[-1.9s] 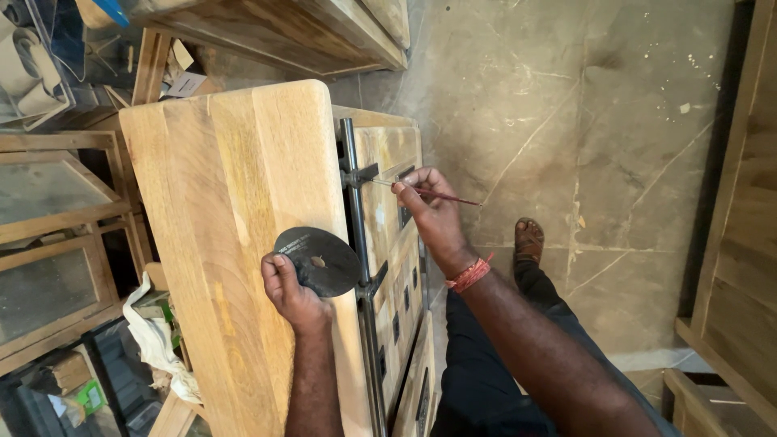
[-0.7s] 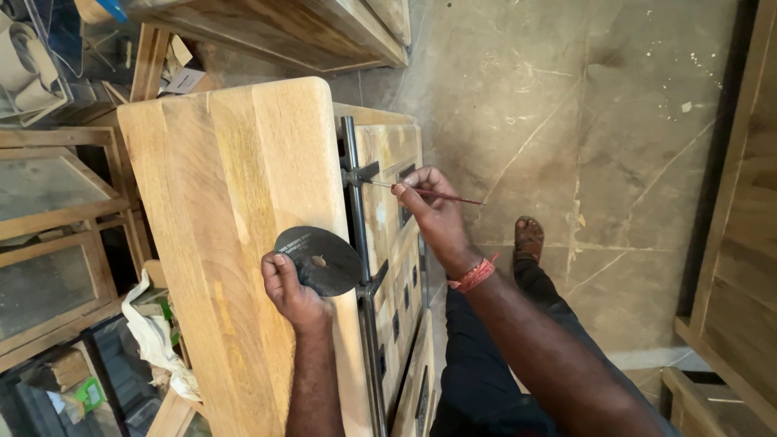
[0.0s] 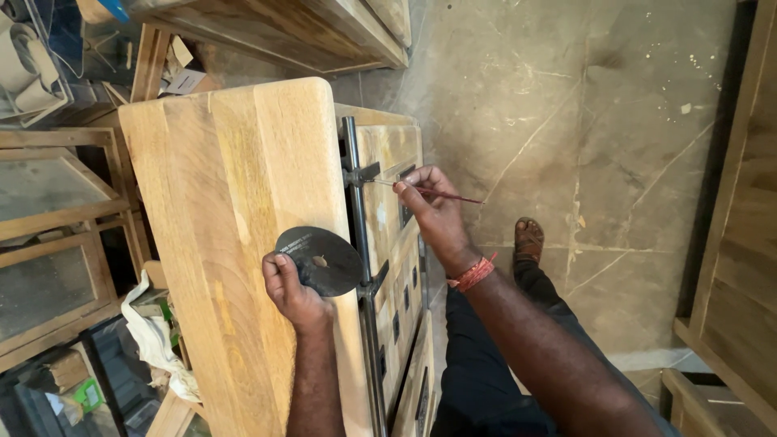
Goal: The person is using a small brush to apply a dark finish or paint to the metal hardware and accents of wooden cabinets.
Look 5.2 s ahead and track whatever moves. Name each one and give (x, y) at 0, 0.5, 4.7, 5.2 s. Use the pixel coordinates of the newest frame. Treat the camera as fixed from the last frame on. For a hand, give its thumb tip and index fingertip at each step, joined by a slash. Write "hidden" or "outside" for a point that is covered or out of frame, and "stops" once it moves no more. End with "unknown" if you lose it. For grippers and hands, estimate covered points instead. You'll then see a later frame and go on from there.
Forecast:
right hand: (399, 186)/(404, 184) (417, 192)/(424, 190) unknown

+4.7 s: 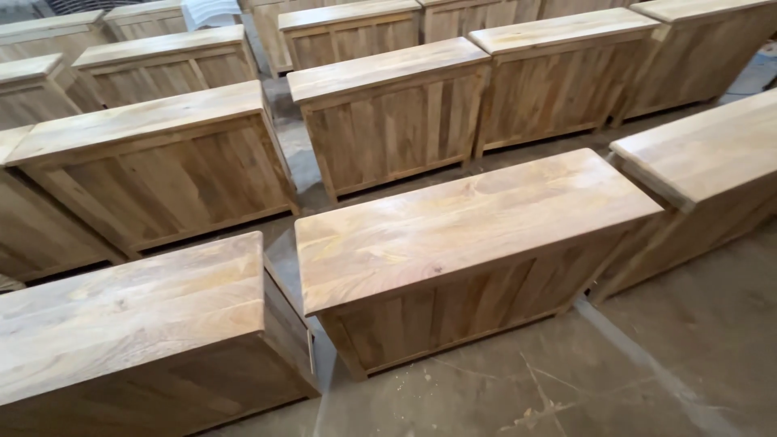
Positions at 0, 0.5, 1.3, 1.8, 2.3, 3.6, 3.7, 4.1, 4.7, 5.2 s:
thin red-handled paintbrush: hidden hidden outside outside (237, 436) hidden hidden hidden hidden hidden

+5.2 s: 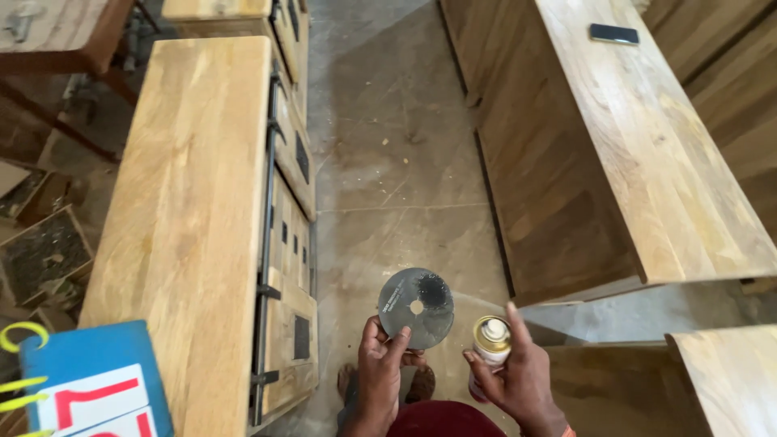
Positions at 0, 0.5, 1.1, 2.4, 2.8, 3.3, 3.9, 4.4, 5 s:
dark round disc used as a palette: (415, 308) (309, 351) (283, 403) (337, 358) (353, 359) (354, 368) (264, 436) (248, 395) (245, 395)
thin red-handled paintbrush: hidden hidden hidden (384, 322) (408, 321) (424, 316) (416, 332) (371, 373) (348, 368)
white spray paint can: (488, 358) (360, 262) (264, 231) (236, 237) stops
left hand: (406, 329)/(401, 321) (302, 375)/(299, 370) (280, 433)/(274, 427) (328, 380)/(328, 378) (346, 382)/(343, 378) (346, 392)/(343, 390) outside (231, 406)/(234, 396) (226, 404)/(229, 396)
right hand: (469, 353)/(500, 309) (342, 269)/(358, 231) (241, 237)/(256, 201) (388, 330)/(381, 323) (409, 329)/(403, 322) (418, 325)/(416, 317) (421, 326)/(418, 327) (373, 372)/(367, 371) (342, 364)/(346, 364)

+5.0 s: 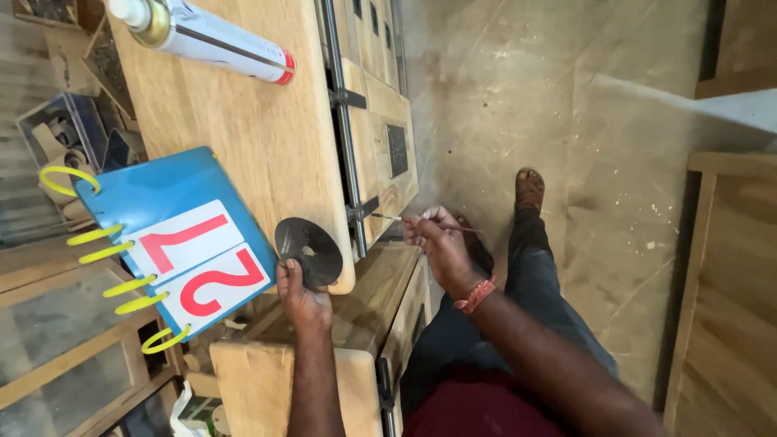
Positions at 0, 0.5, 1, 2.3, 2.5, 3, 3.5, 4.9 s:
right hand: (418, 219)/(423, 218) (416, 217)/(416, 215) (409, 220)/(408, 218) (407, 223)/(408, 220) stops

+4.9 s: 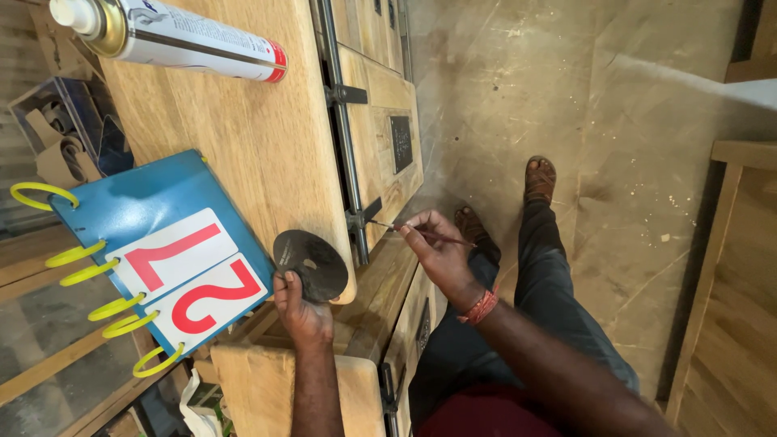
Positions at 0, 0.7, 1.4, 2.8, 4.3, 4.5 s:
dark round disc used as a palette: (311, 265) (311, 266) (311, 265) (311, 264) (278, 188) (280, 182)
thin red-handled paintbrush: (422, 233) (420, 236) (420, 235) (423, 228) (390, 107) (388, 108)
left hand: (287, 274)/(291, 263) (287, 275)/(292, 262) (287, 276)/(292, 265) (289, 273)/(293, 264) (255, 193)/(262, 189) (256, 187)/(263, 183)
right hand: (407, 230)/(408, 229) (402, 234)/(403, 233) (402, 233)/(403, 231) (402, 226)/(406, 225) (376, 104)/(376, 104) (372, 106)/(374, 106)

